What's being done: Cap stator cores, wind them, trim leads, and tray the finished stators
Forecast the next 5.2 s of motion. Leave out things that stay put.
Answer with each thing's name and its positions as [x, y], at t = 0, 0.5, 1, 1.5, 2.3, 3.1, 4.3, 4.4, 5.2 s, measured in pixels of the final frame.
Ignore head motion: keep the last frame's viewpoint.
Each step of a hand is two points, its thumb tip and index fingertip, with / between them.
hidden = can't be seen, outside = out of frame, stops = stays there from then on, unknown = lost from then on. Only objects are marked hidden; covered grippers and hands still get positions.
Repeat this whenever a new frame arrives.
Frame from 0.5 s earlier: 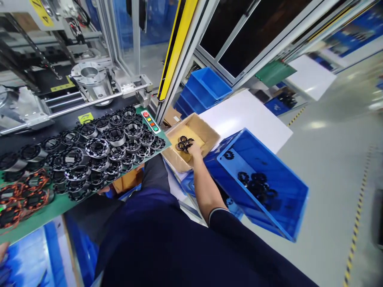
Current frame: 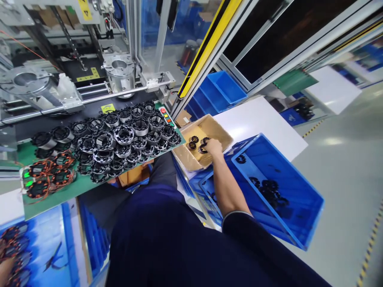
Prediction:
bare steel stator core with black caps: [204, 148] [168, 198] [117, 170] [95, 163] [88, 154] [80, 154] [122, 61] [121, 61] [114, 70]
bare steel stator core with black caps: [205, 142] [131, 188] [95, 207] [100, 206] [97, 193] [92, 193] [86, 218] [85, 216] [60, 211]
right hand: [196, 140]/[200, 139] [148, 201]/[147, 202] [102, 168]/[77, 179] [61, 164]/[56, 146] [57, 178]/[59, 165] [29, 173]/[73, 152] [123, 72]/[119, 60] [122, 69]/[121, 60] [116, 93]/[106, 66]

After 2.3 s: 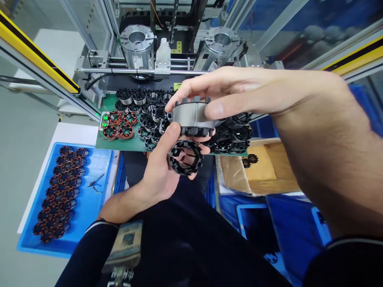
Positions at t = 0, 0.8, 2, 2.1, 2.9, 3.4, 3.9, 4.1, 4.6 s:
bare steel stator core with black caps: [194, 116] [185, 114] [229, 31] [229, 30] [217, 40] [221, 42] stops
bare steel stator core with black caps: [185, 157] [190, 154] [139, 170] [141, 167] [134, 153] [127, 132] [116, 136] [112, 137] [133, 21]
left hand: [165, 113]/[200, 135] [176, 100]/[215, 132] [137, 150]/[142, 151] [138, 148]/[142, 151] [123, 139]/[129, 144] [116, 120]/[125, 107] [145, 143]/[120, 119] [147, 149]/[118, 118] [85, 133]/[74, 132]
right hand: [204, 123]/[165, 116] [174, 108]/[176, 109] [224, 43]/[229, 27] [226, 40]/[231, 26] [206, 67]/[210, 32] [142, 155]/[118, 124] [112, 137]/[135, 129] [112, 135]/[130, 127] [136, 48]/[135, 13]

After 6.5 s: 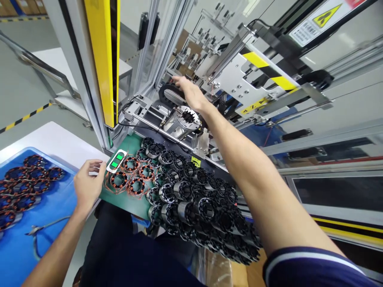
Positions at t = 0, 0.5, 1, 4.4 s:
teal-handled cutting pliers: [41, 234] hidden hidden outside
left hand: [104, 164]/[102, 163] [107, 163]/[102, 164] [177, 119]/[173, 118] [118, 200]/[108, 179]
right hand: [174, 87]/[167, 87] [256, 90]/[223, 104] [224, 124]/[221, 126] outside/[182, 268]

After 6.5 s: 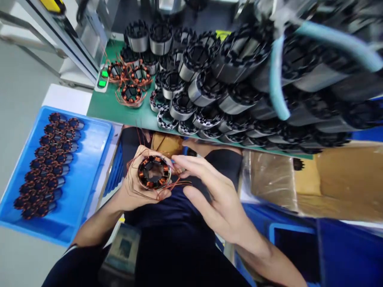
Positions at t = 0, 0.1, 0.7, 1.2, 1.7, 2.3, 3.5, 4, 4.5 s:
copper-wound stator: [154, 172] [159, 174] [165, 174] [177, 179] [177, 180] [176, 189] [183, 187] [177, 191] [181, 191]
left hand: [174, 196]/[162, 159] [178, 200]/[168, 157] [191, 204]/[173, 164] [198, 191]/[178, 163] [183, 183]/[189, 173] [199, 209]/[188, 182] [211, 202]/[195, 176] [215, 212]/[196, 182] [201, 208]/[190, 181]
right hand: [181, 190]/[172, 163] [179, 189]/[172, 172] [204, 214]/[203, 220] [209, 195]/[205, 182] [187, 209]/[193, 207] [183, 196]/[188, 202] [204, 196]/[197, 190] unknown

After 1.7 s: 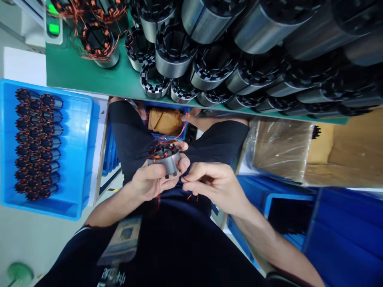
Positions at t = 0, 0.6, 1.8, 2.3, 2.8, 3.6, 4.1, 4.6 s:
copper-wound stator: [165, 160] [167, 169] [175, 167] [166, 172] [174, 171] [179, 177] [188, 169] [197, 179]
left hand: [169, 165]/[182, 151] [193, 190]/[181, 161] [207, 186]/[187, 155] [211, 193]/[190, 160] [196, 188]/[181, 160] [191, 174]/[190, 167] unknown
right hand: [178, 192]/[187, 188] [177, 176]/[184, 180] [199, 176]/[190, 171] unknown

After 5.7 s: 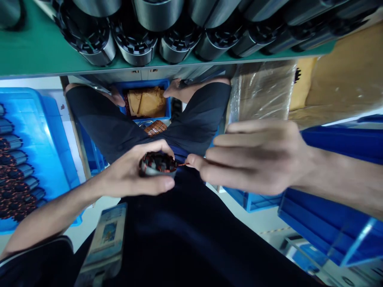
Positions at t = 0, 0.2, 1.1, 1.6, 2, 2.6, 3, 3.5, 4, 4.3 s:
copper-wound stator: [158, 165] [155, 159] [67, 166] outside [9, 33] outside stops
copper-wound stator: [6, 14] [6, 14] outside [81, 166] [142, 160] [113, 149] [118, 141] [120, 147] [107, 134] [130, 132]
left hand: [174, 181]/[170, 167] [158, 164]/[170, 165] [62, 166]/[84, 151] [33, 127]/[5, 109] [47, 49]/[2, 11] [165, 180]/[129, 109] [159, 162]/[119, 72] [171, 159]/[125, 125] [164, 144]/[113, 110] [166, 172]/[139, 108]

